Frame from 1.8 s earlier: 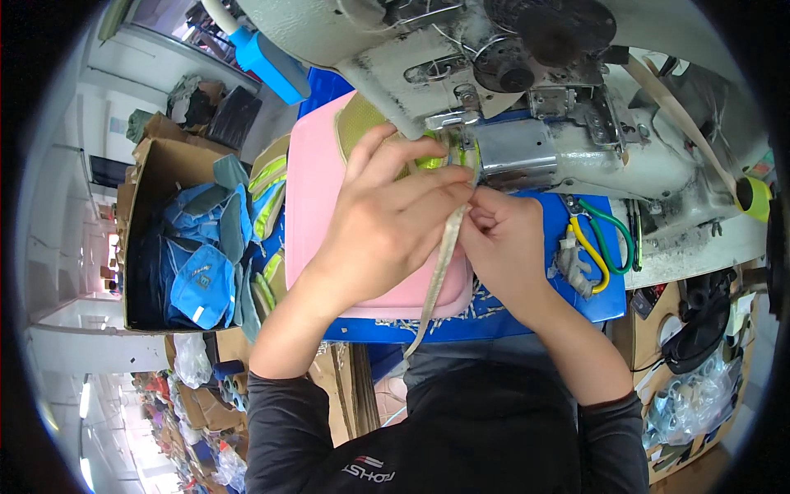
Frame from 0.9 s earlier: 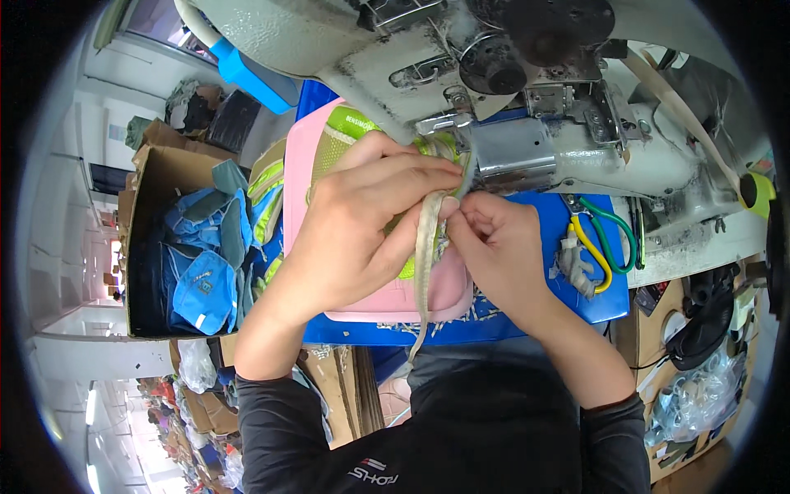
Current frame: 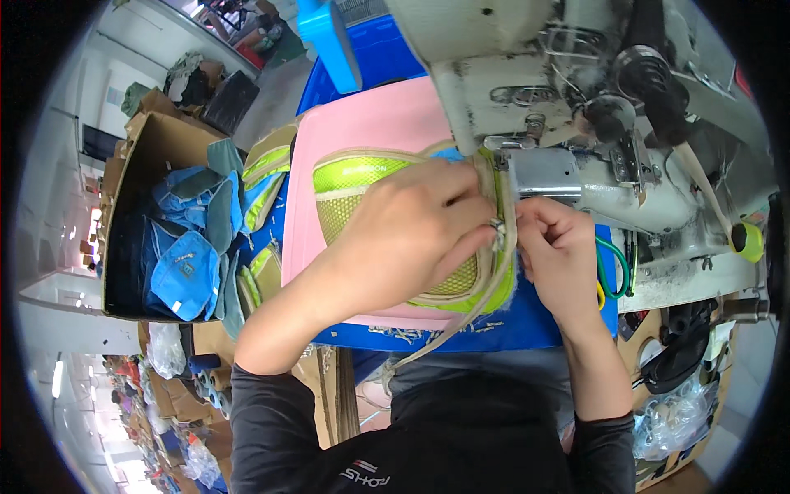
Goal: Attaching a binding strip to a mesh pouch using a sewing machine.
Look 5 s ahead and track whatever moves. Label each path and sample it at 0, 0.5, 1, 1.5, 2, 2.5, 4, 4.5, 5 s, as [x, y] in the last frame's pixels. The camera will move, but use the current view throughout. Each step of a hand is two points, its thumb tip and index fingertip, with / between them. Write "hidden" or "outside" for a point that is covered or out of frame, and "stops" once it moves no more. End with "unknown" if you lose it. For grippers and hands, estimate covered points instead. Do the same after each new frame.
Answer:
green mesh pouch with beige trim: [407, 232] [417, 230] [406, 226] [417, 223] [417, 224] [412, 217] [409, 167] [400, 162] [396, 185]
beige binding strip: [494, 282] [498, 280] [479, 289] [491, 251] [454, 317] [508, 319] [466, 281] [453, 277] [470, 284]
left hand: [471, 244]/[481, 211] [446, 127]/[437, 115] [464, 248]/[494, 200] [456, 307]/[493, 265] [483, 295]/[489, 271] [500, 299]/[507, 276] [475, 234]/[491, 215] [464, 234]/[481, 208] [470, 243]/[494, 221]
right hand: [510, 217]/[501, 226] [518, 211]/[507, 223] [503, 231]/[502, 221] [495, 238]/[493, 220] [496, 235]/[496, 219] [512, 223]/[504, 206] [469, 229]/[469, 231] [467, 223]/[474, 232] [477, 225]/[481, 237]

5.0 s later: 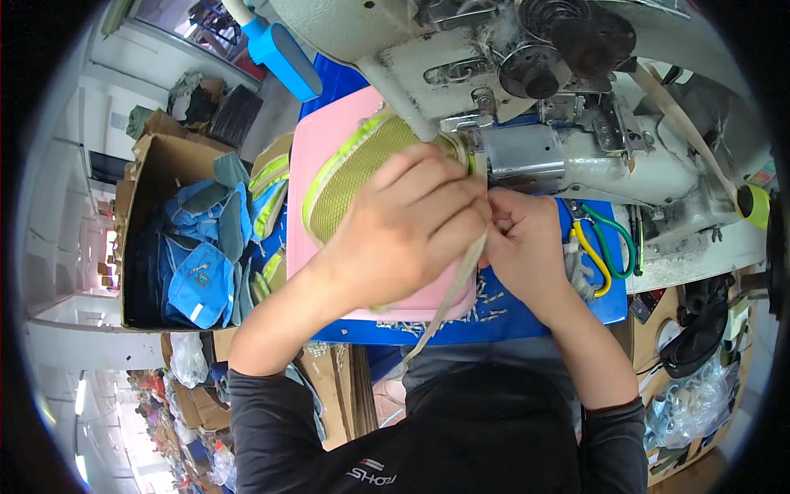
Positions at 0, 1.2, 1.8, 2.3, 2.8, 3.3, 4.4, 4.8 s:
green mesh pouch with beige trim: [383, 179] [421, 228] [426, 225] [429, 227] [430, 227] [428, 220] stops
beige binding strip: [464, 272] [501, 278] [516, 278] [515, 286] [519, 284] [519, 282] [466, 290] [483, 280]
left hand: [459, 230]/[479, 205] [466, 240]/[493, 201] [464, 244]/[475, 198] [493, 207]/[468, 212] [517, 225]/[496, 248] [517, 246]/[479, 271] [494, 203]/[498, 236] [507, 201]/[505, 236]
right hand: [469, 211]/[475, 224] [492, 204]/[492, 218] [493, 223]/[499, 217] [503, 226]/[502, 217] [506, 206]/[504, 208] [507, 202]/[505, 205] [499, 231]/[499, 226] [513, 227]/[509, 217]

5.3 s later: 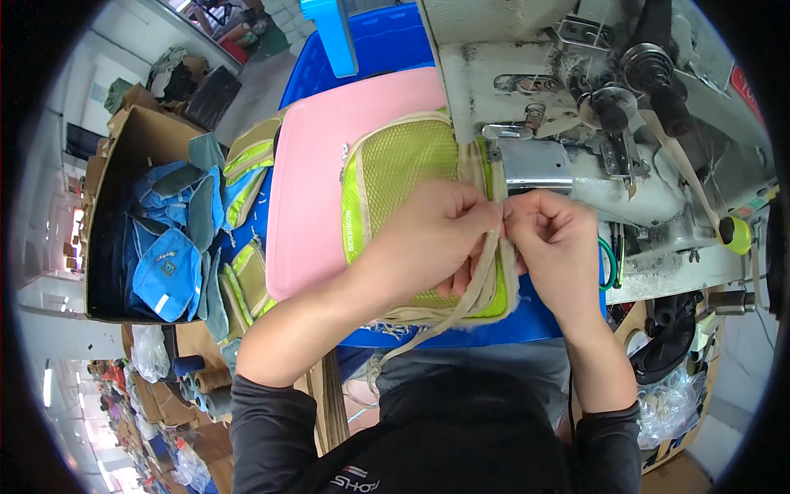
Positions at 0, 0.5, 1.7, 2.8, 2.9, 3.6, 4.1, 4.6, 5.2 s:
beige binding strip: [476, 287] [482, 292] [417, 298] [415, 290] [416, 292] [417, 290] [420, 290] [417, 290] [405, 300]
scissors with yellow and green handles: [606, 259] [573, 246] [584, 275] [542, 303] [543, 306] [541, 302] [543, 298] [535, 284] [545, 293]
left hand: [497, 205]/[496, 238] [500, 216]/[496, 245] [495, 231]/[486, 245] [493, 191]/[494, 206] [496, 191]/[497, 208] [491, 189]/[492, 207] [495, 192]/[495, 208] [496, 197]/[495, 211] [495, 213]/[474, 208]
right hand: [504, 210]/[496, 218] [589, 288]/[594, 250] [568, 314]/[593, 290] [571, 322]/[519, 346] [572, 325]/[519, 349] [578, 320]/[520, 349] [580, 314]/[521, 344] [571, 278]/[511, 341] [586, 295]/[516, 350]

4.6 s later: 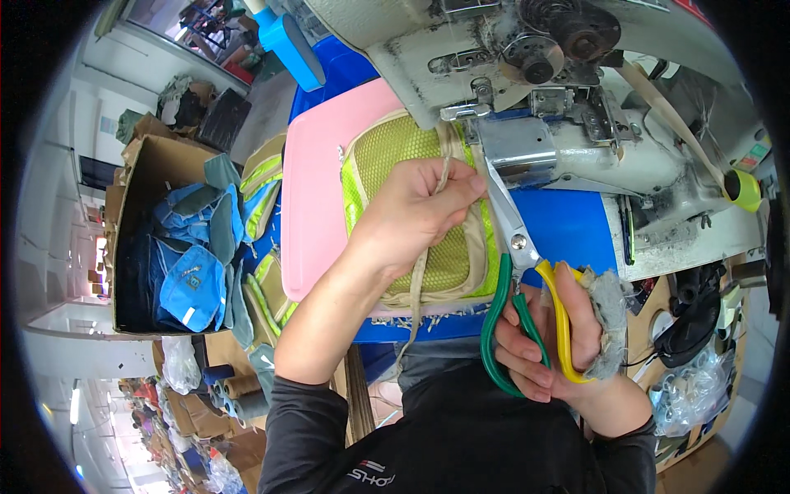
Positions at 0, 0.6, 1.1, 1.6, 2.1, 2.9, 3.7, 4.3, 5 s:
beige binding strip: [417, 278] [407, 288] [396, 288] [395, 287] [399, 282] [390, 299] [380, 286] [375, 285] [387, 307]
scissors with yellow and green handles: [525, 259] [538, 269] [589, 242] [591, 195] [592, 199] [553, 235] [549, 255] stops
left hand: [484, 180]/[486, 194] [485, 196]/[466, 194] [454, 163]/[445, 157] [465, 158]/[458, 150] [456, 158]/[458, 151] [476, 208]/[471, 195] [471, 194]/[467, 200] [474, 179]/[480, 170] [474, 170]/[462, 141]
right hand: [569, 253]/[513, 322] [585, 268]/[519, 332] [597, 273]/[610, 278] [591, 234]/[621, 207] [596, 249]/[625, 207] [569, 264]/[579, 227] [514, 206]/[518, 195] [510, 199]/[503, 183] [504, 181]/[500, 170]

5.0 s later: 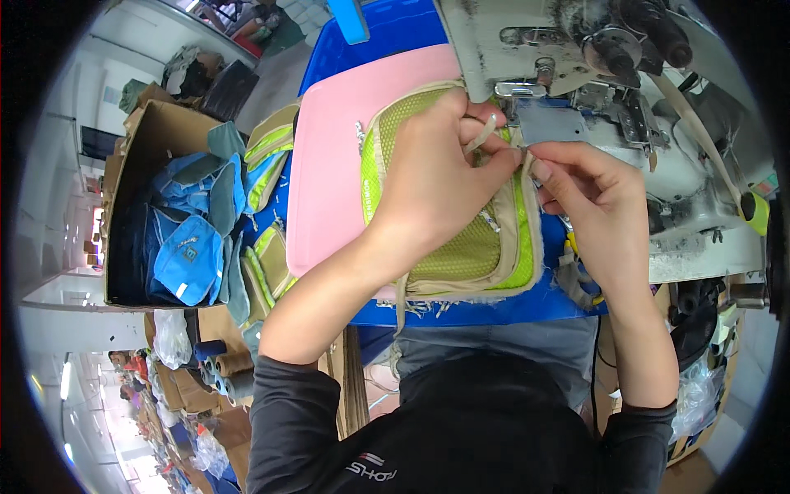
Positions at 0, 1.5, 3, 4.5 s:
green mesh pouch with beige trim: [451, 195] [448, 193] [433, 163] [388, 164]
beige binding strip: [401, 290] [402, 288] [389, 309] hidden
scissors with yellow and green handles: [576, 253] [576, 253] [576, 253] [570, 276]
left hand: [504, 154]/[494, 123] [506, 163]/[496, 166] [483, 212]/[507, 172] [416, 231]/[423, 177]
right hand: [536, 169]/[531, 157] [522, 166]/[520, 182] [518, 186]/[510, 170] [555, 320]/[583, 273]

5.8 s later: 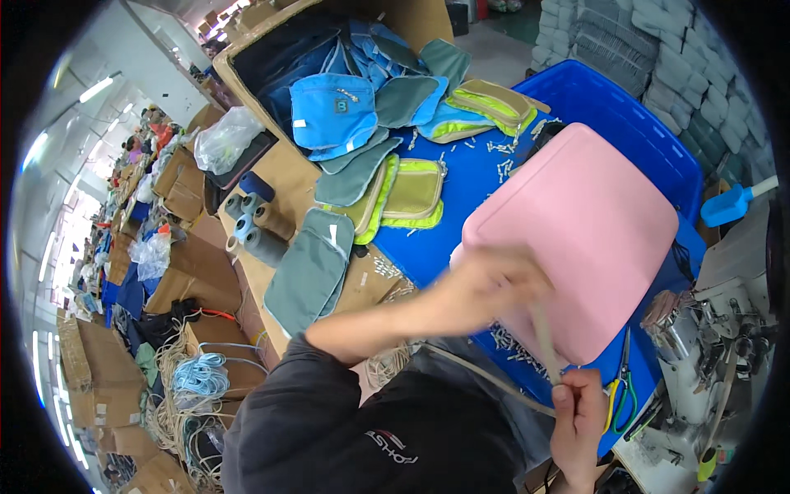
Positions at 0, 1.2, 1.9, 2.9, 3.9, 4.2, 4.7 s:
green mesh pouch with beige trim: [410, 193] [561, 278] [553, 338] [574, 322] [593, 350] [596, 349] [587, 332]
beige binding strip: [543, 340] [604, 347] [568, 365] [622, 365] [629, 375] [630, 373] [631, 356]
left hand: [534, 279]/[534, 278] [561, 377]/[566, 361] [611, 312]/[623, 313] [615, 272]/[606, 272] [611, 345]/[621, 328] [614, 345]/[624, 332] [629, 332]/[633, 326]
right hand: [565, 385]/[569, 384] [600, 361]/[591, 356] [580, 386]/[588, 380] [620, 386]/[624, 386] [627, 393]/[632, 392] [627, 393]/[633, 392] [630, 372]/[635, 367]

